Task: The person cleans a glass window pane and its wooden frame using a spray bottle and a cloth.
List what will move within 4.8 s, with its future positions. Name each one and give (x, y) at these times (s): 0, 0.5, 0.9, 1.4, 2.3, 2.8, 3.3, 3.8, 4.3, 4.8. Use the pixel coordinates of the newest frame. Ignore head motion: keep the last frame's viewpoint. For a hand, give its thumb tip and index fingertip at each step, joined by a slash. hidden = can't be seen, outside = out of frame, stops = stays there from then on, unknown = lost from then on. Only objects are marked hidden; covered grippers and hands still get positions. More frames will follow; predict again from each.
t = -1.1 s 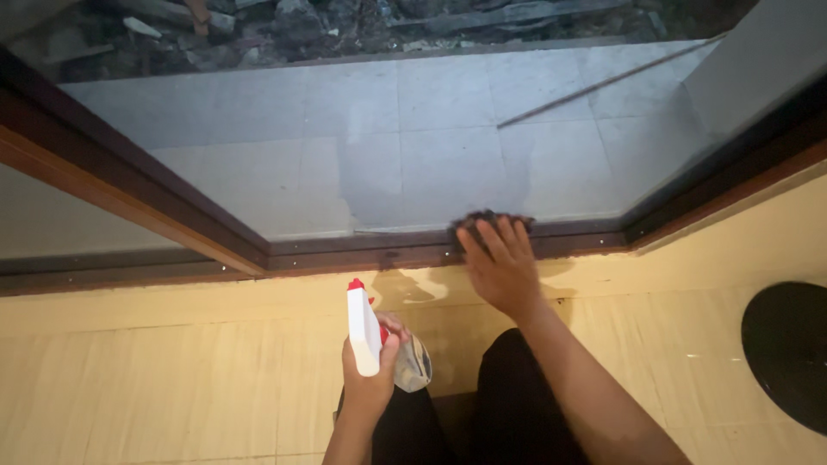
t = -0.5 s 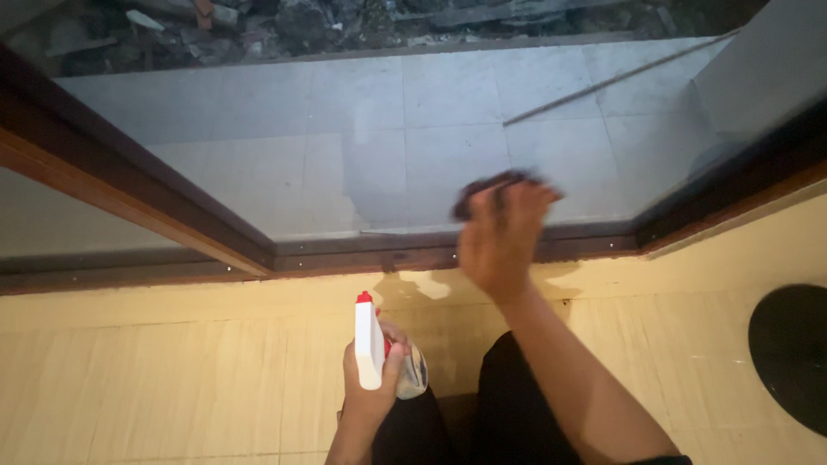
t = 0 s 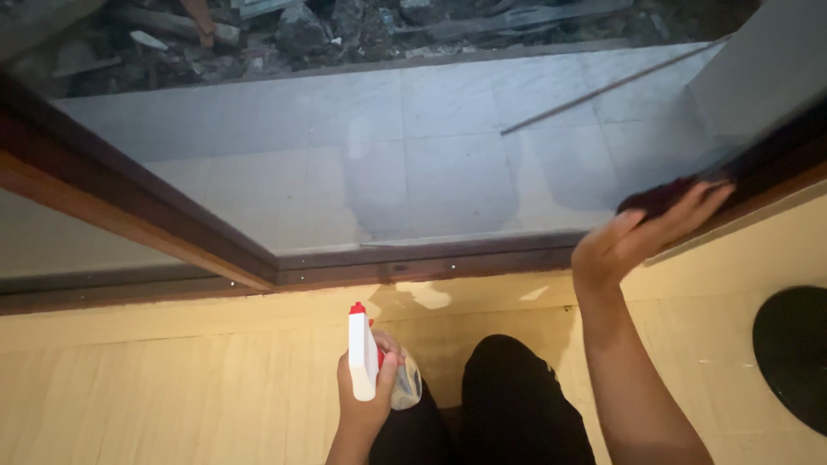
spray bottle with white head and red nozzle: (380, 364) (393, 364) (392, 365) (385, 377) (357, 374) (348, 378) (348, 384) (340, 387) (347, 377) (348, 381)
dark cleaning cloth: (662, 199) (578, 207) (597, 218) (454, 237) (482, 198) (467, 238) (424, 238) (400, 240) (476, 173) (479, 233)
left hand: (394, 353)/(387, 336) (406, 355)/(402, 346) (405, 355)/(392, 329) (400, 367)/(393, 355) (374, 364)/(371, 359) (364, 365)/(360, 358) (363, 373)/(360, 370) (357, 376)/(353, 370) (363, 368)/(360, 365) (365, 369)/(361, 366)
right hand: (632, 210)/(687, 184) (562, 223)/(580, 194) (579, 227)/(623, 205) (447, 258)/(452, 234) (449, 224)/(463, 191) (453, 264)/(426, 247) (429, 264)/(396, 254) (400, 269)/(372, 256) (447, 203)/(444, 179) (468, 251)/(456, 232)

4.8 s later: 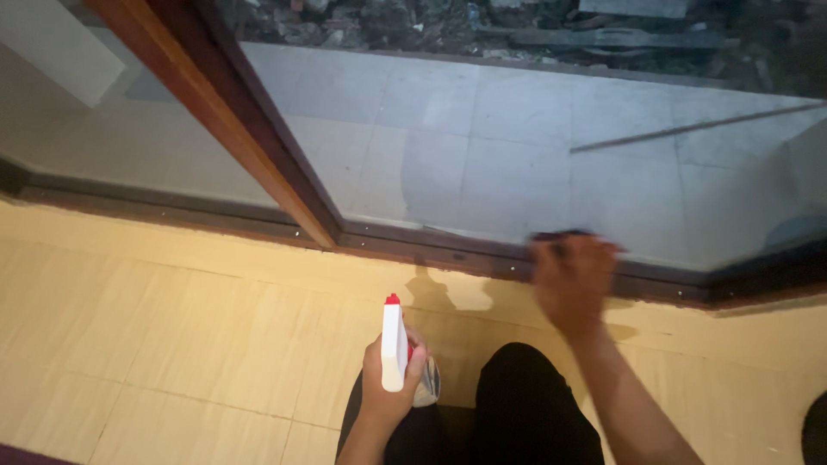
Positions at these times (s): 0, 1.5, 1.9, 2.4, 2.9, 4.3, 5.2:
spray bottle with white head and red nozzle: (404, 357) (546, 325) (622, 329) (680, 329) (677, 334) (541, 339) (546, 345)
dark cleaning cloth: (563, 243) (672, 265) (691, 328) (712, 354) (743, 360) (707, 252) (611, 276)
left hand: (423, 349)/(420, 345) (572, 325)/(551, 285) (651, 337)/(651, 284) (722, 346)/(723, 292) (713, 350)/(715, 297) (564, 343)/(565, 299) (568, 349)/(570, 305)
right hand: (545, 259)/(542, 236) (646, 280)/(699, 256) (686, 336)/(728, 313) (706, 365)/(748, 340) (719, 363)/(792, 355) (672, 257)/(753, 243) (609, 274)/(646, 274)

